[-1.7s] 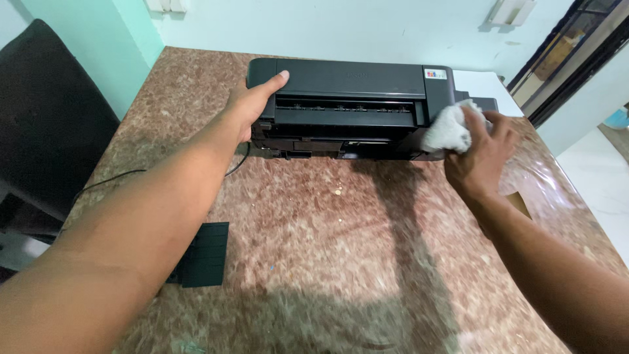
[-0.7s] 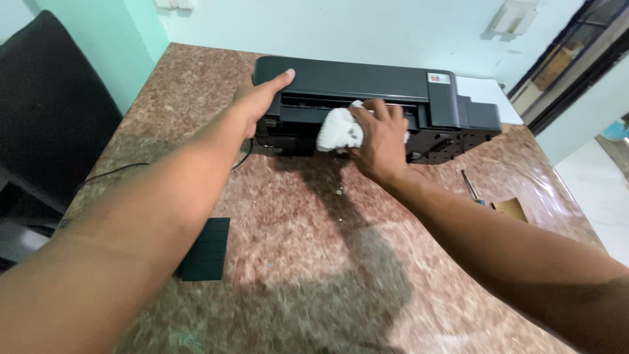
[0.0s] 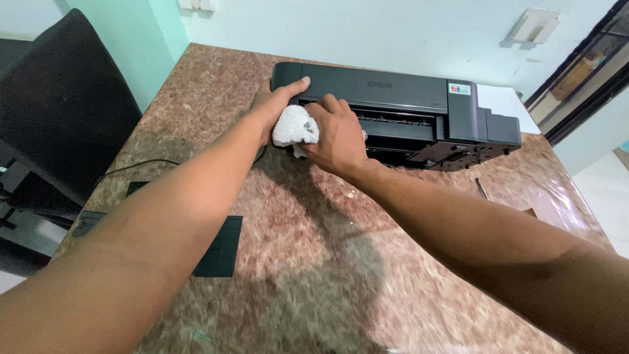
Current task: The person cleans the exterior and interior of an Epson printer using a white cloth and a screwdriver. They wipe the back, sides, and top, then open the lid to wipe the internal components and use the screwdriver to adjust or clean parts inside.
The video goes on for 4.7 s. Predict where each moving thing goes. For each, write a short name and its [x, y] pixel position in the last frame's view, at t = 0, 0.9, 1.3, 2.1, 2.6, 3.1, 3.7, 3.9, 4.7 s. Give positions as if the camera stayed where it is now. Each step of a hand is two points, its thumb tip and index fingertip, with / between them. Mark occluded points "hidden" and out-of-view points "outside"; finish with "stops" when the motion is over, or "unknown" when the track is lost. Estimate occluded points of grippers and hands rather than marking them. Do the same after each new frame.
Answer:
white cloth: [296, 128] [393, 147] [393, 149] [389, 149] [364, 125] [373, 128] [349, 152] [315, 142] [394, 148]
left hand: [306, 82]/[290, 82] [314, 87]/[298, 51] [325, 115]/[298, 61] [326, 72]/[307, 62] [328, 66]/[294, 61] [325, 67]/[294, 63] [328, 65]/[297, 58] [324, 66]/[306, 65] [330, 60]/[299, 57]
right hand: [302, 141]/[307, 114] [394, 161]/[402, 125] [391, 159]/[401, 125] [390, 161]/[399, 128] [364, 145]/[383, 106] [363, 149]/[392, 111] [362, 178]/[367, 128] [330, 163]/[328, 117] [402, 171]/[409, 121]

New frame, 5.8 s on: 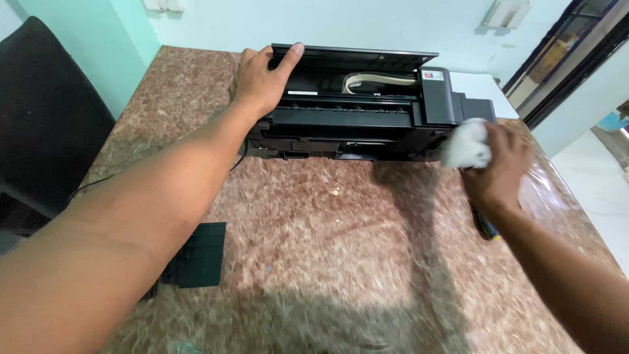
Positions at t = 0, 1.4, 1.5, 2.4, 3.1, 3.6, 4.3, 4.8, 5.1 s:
white cloth: [467, 145] [484, 151] [478, 156] [471, 150] [471, 150] [468, 143] [447, 132] [447, 138] [485, 128]
right hand: [469, 171]/[484, 126] [475, 168]/[503, 136] [469, 175]/[505, 123] [465, 163]/[488, 128] [468, 163]/[484, 129] [456, 164]/[482, 120] [439, 144]/[457, 110] [445, 155]/[458, 114] [491, 129]/[511, 101]

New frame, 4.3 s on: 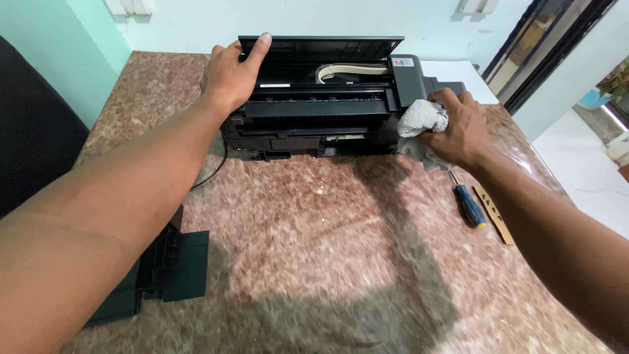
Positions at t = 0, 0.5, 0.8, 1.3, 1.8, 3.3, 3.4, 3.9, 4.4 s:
white cloth: [423, 124] [423, 130] [461, 117] [409, 108] [463, 115] [427, 89] [415, 90] [336, 131] [326, 123]
left hand: [267, 42]/[237, 48] [269, 42]/[241, 50] [266, 46]/[242, 55] [266, 45]/[249, 58] [270, 45]/[242, 51] [268, 47]/[243, 51] [267, 47]/[248, 55] [267, 44]/[238, 49] [266, 48]/[236, 50]
right hand: [416, 137]/[432, 101] [423, 148]/[433, 105] [466, 118]/[484, 90] [411, 123]/[419, 88] [470, 99]/[450, 93] [419, 81]/[443, 69] [402, 90]/[422, 78] [329, 150]/[332, 107] [329, 129]/[330, 109]

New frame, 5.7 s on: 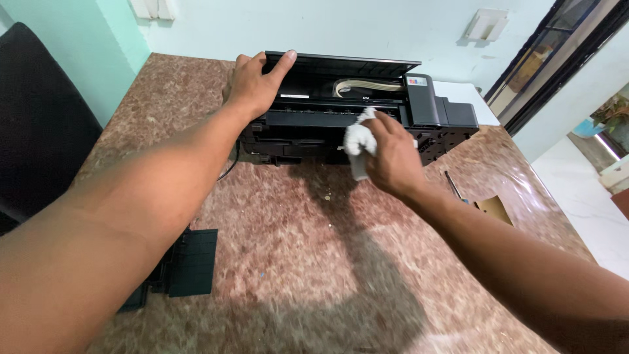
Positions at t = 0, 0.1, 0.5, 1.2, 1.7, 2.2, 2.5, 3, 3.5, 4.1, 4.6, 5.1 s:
white cloth: [360, 141] [368, 143] [374, 153] [359, 141] [365, 146] [365, 145] [367, 144] [367, 155] [422, 135] [391, 123] [386, 123] [378, 124]
left hand: [293, 58]/[262, 59] [293, 58]/[263, 59] [295, 69]/[262, 64] [295, 66]/[263, 64] [293, 67]/[266, 70] [278, 64]/[273, 84] [286, 81]/[267, 69] [283, 87]/[264, 76] [283, 92]/[264, 78] [284, 80]/[265, 70] stops
right hand: [369, 155]/[366, 124] [382, 157]/[375, 125] [382, 163]/[378, 135] [370, 152]/[369, 124] [374, 161]/[375, 131] [375, 162]/[374, 130] [374, 162]/[374, 129] [373, 173]/[374, 141] [440, 144]/[446, 114] [399, 109]/[399, 98] [397, 104]/[399, 95] [388, 110]/[386, 103]

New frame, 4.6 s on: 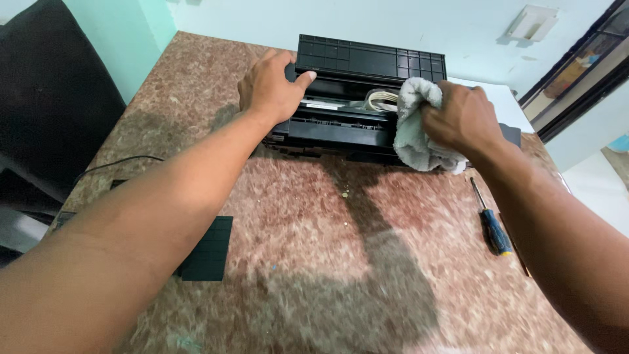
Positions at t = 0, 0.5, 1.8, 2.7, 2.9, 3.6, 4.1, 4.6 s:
white cloth: [418, 128] [410, 131] [414, 139] [447, 130] [405, 150] [477, 250] [482, 281] [479, 279]
blue and yellow screwdriver: [489, 219] [489, 219] [489, 219] [489, 219] [489, 219] [489, 219] [489, 219] [520, 241]
right hand: [432, 109]/[434, 98] [423, 115]/[421, 107] [421, 122]/[425, 112] [444, 111]/[443, 100] [407, 139]/[408, 125] [465, 213]/[463, 218] [474, 254]/[484, 248] [492, 236]/[506, 243]

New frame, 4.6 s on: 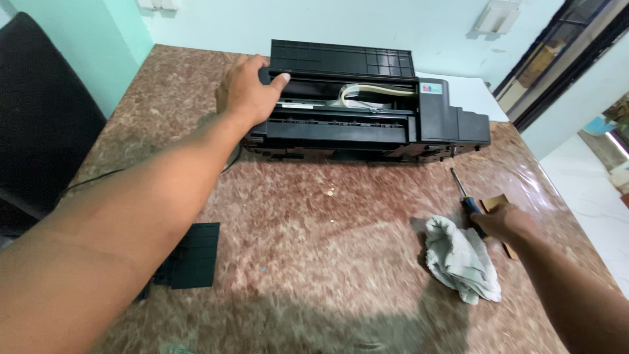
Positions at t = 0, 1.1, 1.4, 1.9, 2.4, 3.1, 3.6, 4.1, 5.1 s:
blue and yellow screwdriver: [470, 205] [541, 51] [492, 65] [423, 92] [405, 97] [403, 98] [406, 92] [402, 89] [379, 90]
right hand: [473, 217]/[487, 223] [576, 57]/[575, 58] [512, 60]/[514, 59] [431, 90]/[439, 87] [411, 94]/[420, 90] [410, 94]/[420, 91] [424, 92]/[433, 68] [418, 89]/[428, 75] [392, 91]/[401, 72]

